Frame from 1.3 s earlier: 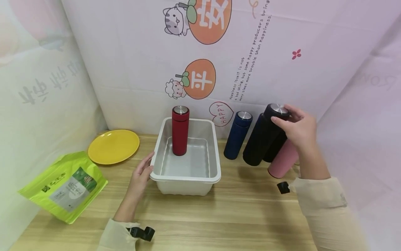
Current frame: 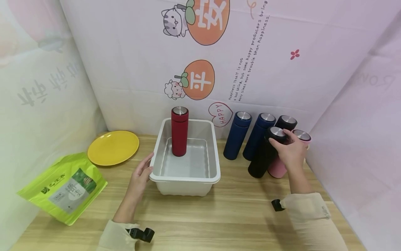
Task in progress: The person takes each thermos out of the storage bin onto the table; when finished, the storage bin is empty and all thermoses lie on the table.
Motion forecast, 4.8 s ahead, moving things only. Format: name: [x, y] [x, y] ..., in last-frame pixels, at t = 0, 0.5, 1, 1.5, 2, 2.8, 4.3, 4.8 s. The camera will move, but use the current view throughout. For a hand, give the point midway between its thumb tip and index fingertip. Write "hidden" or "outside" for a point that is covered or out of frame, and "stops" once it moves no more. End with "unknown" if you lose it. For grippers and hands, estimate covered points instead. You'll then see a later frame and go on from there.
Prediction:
red thermos: [179, 132] [179, 132] [179, 132] [179, 132] [179, 132] [180, 132] [186, 125] [202, 114]
right hand: [282, 133] [282, 134] [281, 122] [244, 108] [209, 110] [187, 112] [194, 102] [216, 85]

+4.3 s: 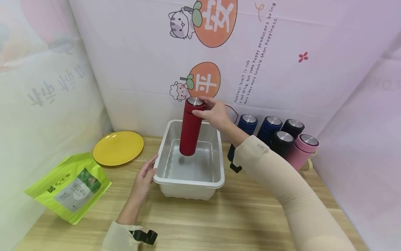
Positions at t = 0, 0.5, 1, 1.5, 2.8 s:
red thermos: [191, 127] [207, 116] [239, 113] [260, 128] [248, 156]
right hand: [199, 104] [222, 87] [259, 82] [280, 101] [262, 137]

